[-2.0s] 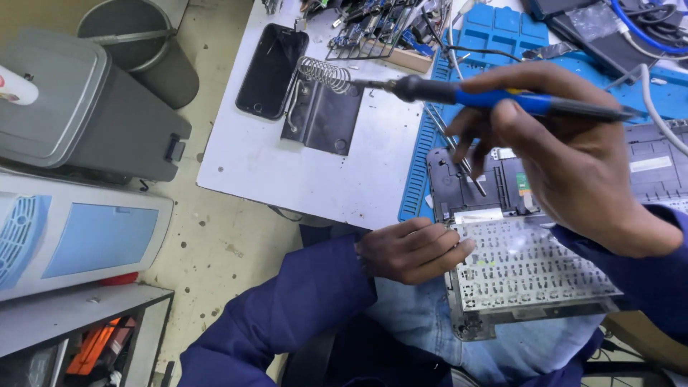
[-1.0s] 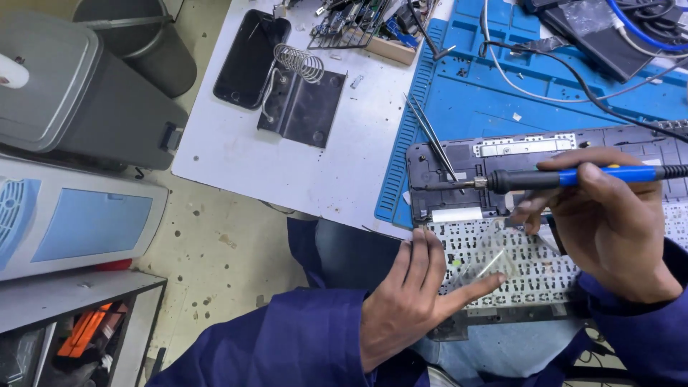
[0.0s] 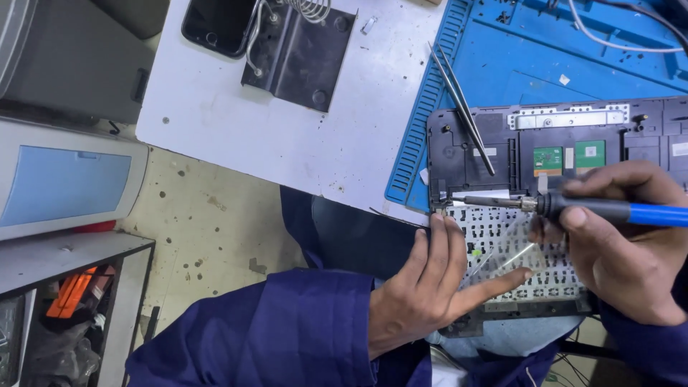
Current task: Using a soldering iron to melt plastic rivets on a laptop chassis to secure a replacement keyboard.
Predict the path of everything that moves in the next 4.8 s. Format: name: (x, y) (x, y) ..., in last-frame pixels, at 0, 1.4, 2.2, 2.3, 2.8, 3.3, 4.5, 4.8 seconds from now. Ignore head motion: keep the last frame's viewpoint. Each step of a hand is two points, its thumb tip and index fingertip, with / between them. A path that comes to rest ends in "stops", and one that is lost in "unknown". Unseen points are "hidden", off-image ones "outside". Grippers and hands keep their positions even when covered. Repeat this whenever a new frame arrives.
blue and black soldering iron: (581, 210) (545, 259) (550, 270) (548, 269) (547, 266) (546, 261) (578, 275) (575, 278)
left hand: (468, 254)/(529, 274) (449, 229)/(457, 212) (450, 222)/(452, 208) (450, 221)/(451, 208) (444, 226)/(449, 209) (445, 225)/(450, 210) (452, 228)/(460, 207) (461, 217)/(464, 201)
right hand: (569, 212)/(583, 189) (548, 274)/(543, 241) (556, 286)/(558, 255) (553, 288)/(556, 255) (553, 282)/(554, 250) (555, 274)/(554, 244) (602, 286)/(599, 256) (583, 296)/(576, 277)

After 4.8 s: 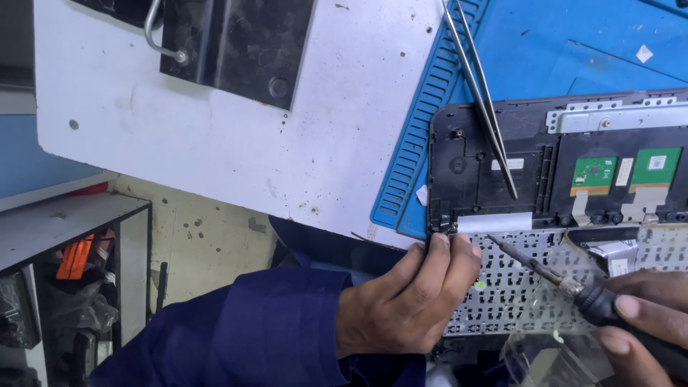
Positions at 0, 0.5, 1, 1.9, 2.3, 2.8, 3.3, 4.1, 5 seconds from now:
blue and black soldering iron: (604, 307) (588, 315) (584, 312) (592, 312) (590, 309) (590, 308) (591, 312) (622, 312) (622, 314)
left hand: (471, 269)/(477, 243) (479, 261)/(482, 239) (477, 262)/(481, 239) (473, 272)/(481, 240) (471, 271)/(481, 241) (472, 274)/(481, 241) (472, 273)/(481, 240) (478, 272)/(486, 252) (524, 260)/(531, 245)
right hand: (611, 332)/(605, 306) (589, 342)/(603, 295) (585, 341)/(592, 294) (599, 341)/(607, 293) (600, 335)/(601, 295) (599, 335)/(604, 294) (597, 326)/(590, 309) (632, 330)/(642, 298) (629, 345)/(642, 301)

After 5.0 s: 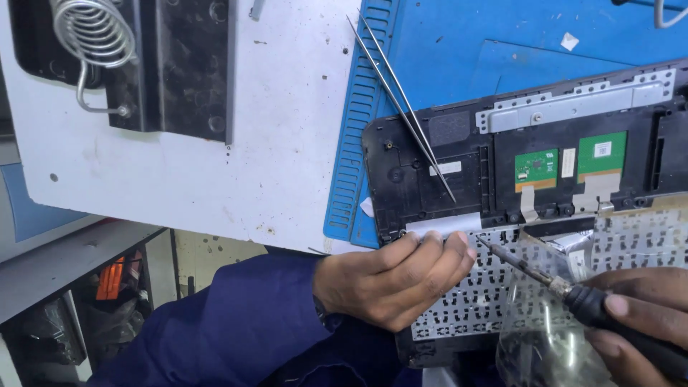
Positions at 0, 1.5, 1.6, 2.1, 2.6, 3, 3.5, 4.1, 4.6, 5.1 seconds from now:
right hand: (603, 339)/(612, 293) (594, 329)/(588, 297) (596, 333)/(594, 295) (603, 325)/(586, 294) (604, 332)/(596, 291) (603, 334)/(600, 292) (607, 328)/(594, 295) (609, 327)/(601, 295) (611, 331)/(603, 290) (615, 322)/(603, 292)

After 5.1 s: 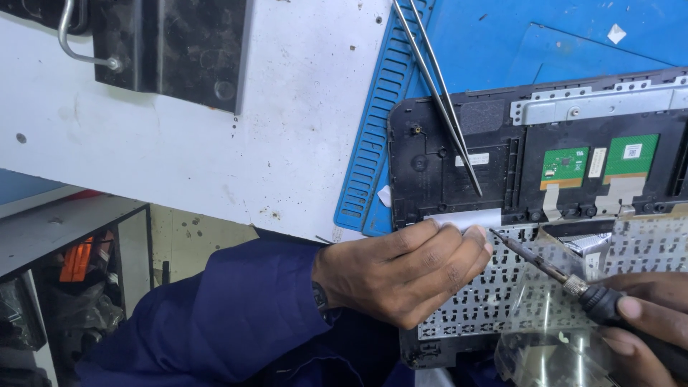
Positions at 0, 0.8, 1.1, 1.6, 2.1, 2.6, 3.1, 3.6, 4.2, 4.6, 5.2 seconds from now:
blue and black soldering iron: (604, 306) (636, 311) (637, 304) outside outside outside outside outside outside (656, 315) (603, 270)
left hand: (480, 264)/(488, 243) (487, 270)/(494, 250) (483, 279)/(508, 260) (478, 312)/(515, 311) (422, 328)/(500, 298) outside/(491, 23) outside/(485, 9) outside/(488, 7) outside outside (422, 363)/(440, 369)
right hand: (615, 324)/(605, 294) (658, 328)/(640, 305) (645, 324)/(652, 297) (638, 319)/(668, 288) (645, 347)/outside (657, 360)/outside (640, 337)/(674, 301) (629, 329)/(670, 298) (635, 337)/(673, 307) (620, 324)/(643, 278) (603, 291)/(614, 245)

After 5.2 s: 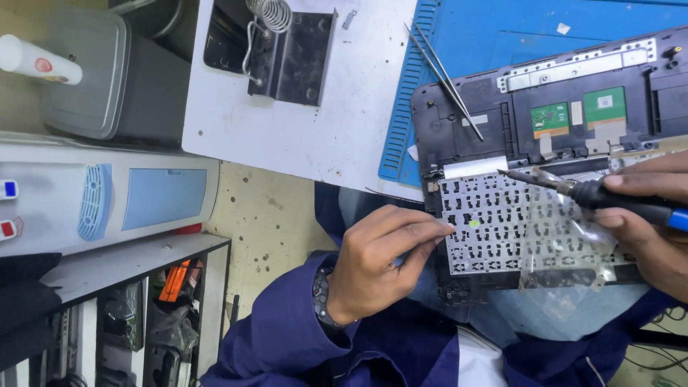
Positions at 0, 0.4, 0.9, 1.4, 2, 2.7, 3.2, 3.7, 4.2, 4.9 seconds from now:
blue and black soldering iron: (608, 198) (607, 202) (606, 208) (603, 211) (603, 211) (603, 221) (585, 232) (585, 236) (576, 233) (576, 233)
left hand: (439, 236)/(450, 230) (440, 222)/(450, 218) (463, 204)/(487, 207) (457, 202)/(490, 203) (459, 202)/(490, 200) (462, 233)/(463, 210) (462, 238)/(455, 216) (463, 234)/(457, 213) (460, 234)/(450, 214) (460, 236)/(449, 215)
right hand: (611, 214)/(613, 175) (609, 221)/(613, 179) (599, 229)/(605, 185) (597, 233)/(602, 190) (600, 234)/(604, 189) (610, 241)/(605, 202) (610, 246)/(599, 222) (598, 248)/(591, 224) (590, 248)/(585, 222) (589, 245)/(584, 221)

